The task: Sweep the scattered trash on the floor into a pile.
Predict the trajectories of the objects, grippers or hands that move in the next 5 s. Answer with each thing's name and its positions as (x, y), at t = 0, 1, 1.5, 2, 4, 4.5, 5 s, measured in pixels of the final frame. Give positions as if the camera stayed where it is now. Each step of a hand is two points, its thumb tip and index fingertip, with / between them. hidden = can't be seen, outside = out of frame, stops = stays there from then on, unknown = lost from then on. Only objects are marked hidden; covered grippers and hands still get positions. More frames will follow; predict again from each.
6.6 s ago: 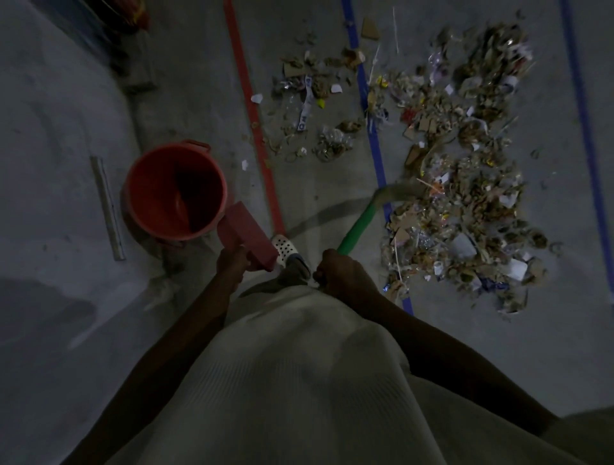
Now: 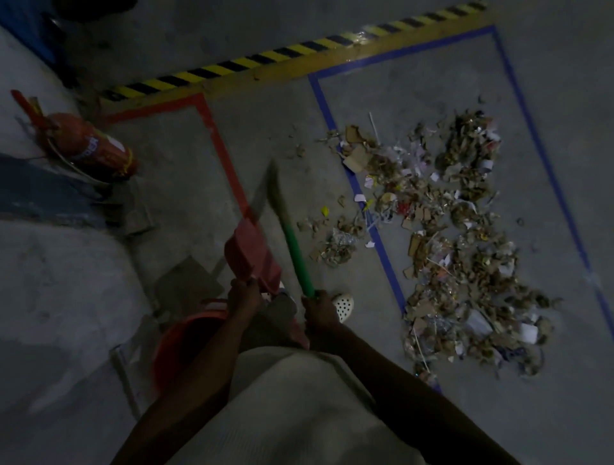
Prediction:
green-handled grass broom: (288, 230) (421, 270) (404, 312) (489, 294) hidden hidden (284, 138)
red plastic dustpan: (252, 256) (347, 289) (354, 313) (364, 308) hidden hidden (226, 184)
cardboard, paper and plastic scraps: (451, 235) (535, 290) (530, 292) (536, 297) (425, 188) stops
left hand: (253, 276)/(244, 286) (346, 311)/(332, 312) (350, 328)/(349, 340) (354, 326)/(355, 343) unknown
right hand: (307, 300)/(316, 304) (408, 352)/(408, 347) (412, 366)/(406, 367) (451, 332)/(452, 333) unknown

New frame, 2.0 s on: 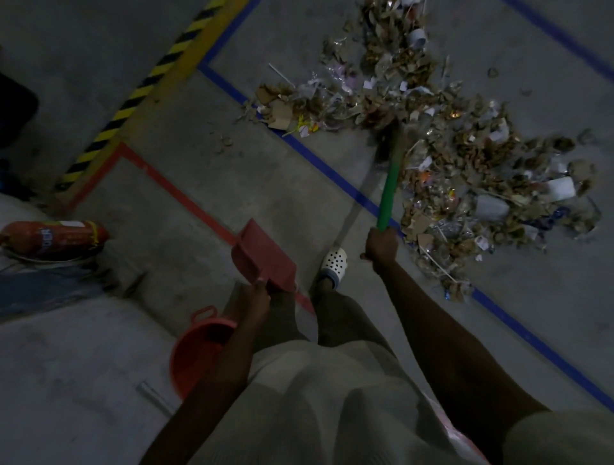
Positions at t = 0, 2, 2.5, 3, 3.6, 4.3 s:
green-handled grass broom: (393, 175) hidden hidden (104, 144) (228, 74) (259, 22)
red plastic dustpan: (263, 257) hidden hidden (89, 212) (137, 135) (176, 65)
cardboard, paper and plastic scraps: (441, 149) (259, 107) (259, 107) (259, 107) (302, 13) outside

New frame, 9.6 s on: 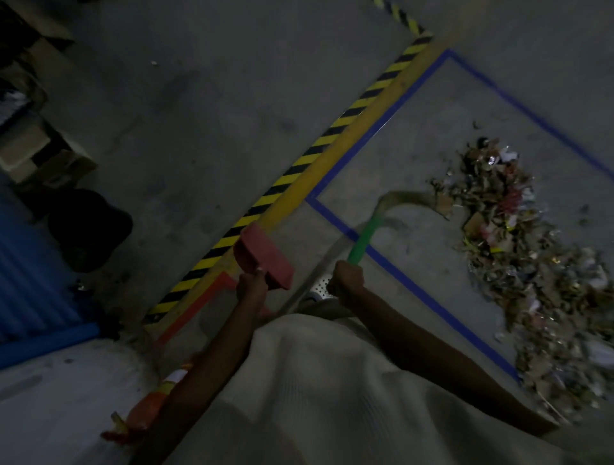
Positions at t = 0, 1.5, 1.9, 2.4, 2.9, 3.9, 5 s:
green-handled grass broom: (372, 223) (330, 108) (422, 123) (390, 69) (535, 74) outside outside
red plastic dustpan: (262, 257) (288, 116) (297, 106) (365, 83) (424, 36) outside outside
cardboard, paper and plastic scraps: (523, 264) (525, 140) (535, 136) (580, 129) outside outside outside
left hand: (264, 263)/(260, 278) (288, 119)/(279, 136) (296, 108)/(286, 124) (362, 85)/(350, 98) (419, 41)/(410, 46) outside outside
right hand: (339, 265)/(338, 270) (338, 151)/(335, 154) (377, 132)/(365, 136) (380, 118)/(380, 117) (491, 75)/(484, 77) outside outside

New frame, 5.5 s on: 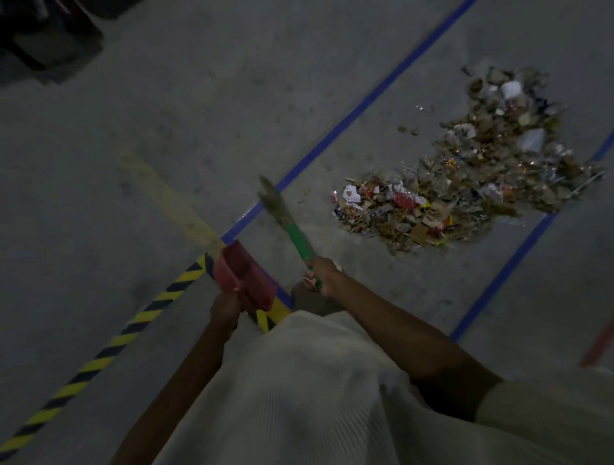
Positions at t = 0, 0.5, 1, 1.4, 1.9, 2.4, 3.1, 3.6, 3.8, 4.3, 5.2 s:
green-handled grass broom: (291, 227) (342, 168) (294, 132) (286, 61) (332, 55) outside outside outside outside outside outside
red plastic dustpan: (244, 276) (257, 206) (244, 146) (233, 69) (270, 33) (334, 6) outside outside outside outside outside
cardboard, paper and plastic scraps: (465, 173) (472, 132) (466, 171) (466, 171) (466, 171) (466, 171) outside outside outside outside outside
left hand: (239, 287)/(244, 310) (249, 210)/(251, 229) (237, 146)/(235, 163) (224, 84)/(227, 97) (267, 36)/(255, 52) (324, 5)/(315, 23) outside outside outside outside outside
right hand: (309, 265)/(306, 268) (328, 217)/(325, 221) (296, 166)/(291, 162) (273, 104)/(266, 104) (316, 85)/(309, 82) (357, 26)/(352, 24) outside outside outside outside outside

